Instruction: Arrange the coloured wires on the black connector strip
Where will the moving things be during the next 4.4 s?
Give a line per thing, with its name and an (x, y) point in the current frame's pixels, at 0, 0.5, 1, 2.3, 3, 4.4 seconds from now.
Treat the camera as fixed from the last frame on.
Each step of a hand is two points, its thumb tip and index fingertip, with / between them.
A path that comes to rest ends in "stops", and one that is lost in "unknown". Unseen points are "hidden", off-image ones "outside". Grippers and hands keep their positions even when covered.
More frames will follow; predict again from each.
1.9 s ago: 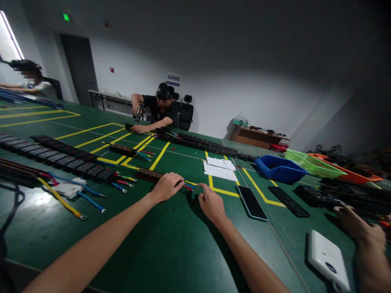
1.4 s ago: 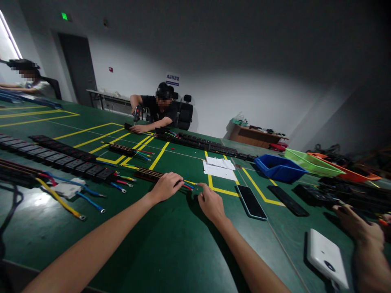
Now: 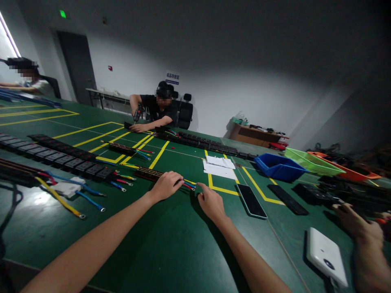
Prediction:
right hand: (201, 194)/(198, 184) (201, 193)/(197, 188) (201, 194)/(198, 184) (201, 194)/(197, 185) (201, 194)/(198, 184) (201, 194)/(195, 192)

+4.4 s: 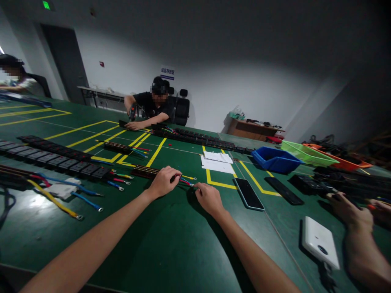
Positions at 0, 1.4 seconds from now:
left hand: (178, 176)/(181, 176) (178, 174)/(185, 168)

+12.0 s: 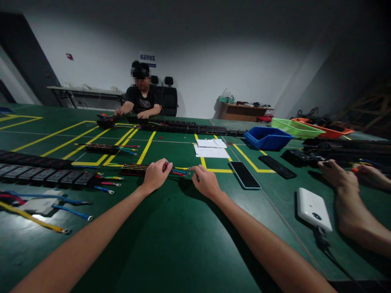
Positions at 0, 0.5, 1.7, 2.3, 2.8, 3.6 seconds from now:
right hand: (194, 174)/(190, 170) (194, 174)/(190, 172) (195, 174)/(189, 168) (194, 175)/(189, 172) (193, 175)/(188, 173) (192, 177)/(188, 178)

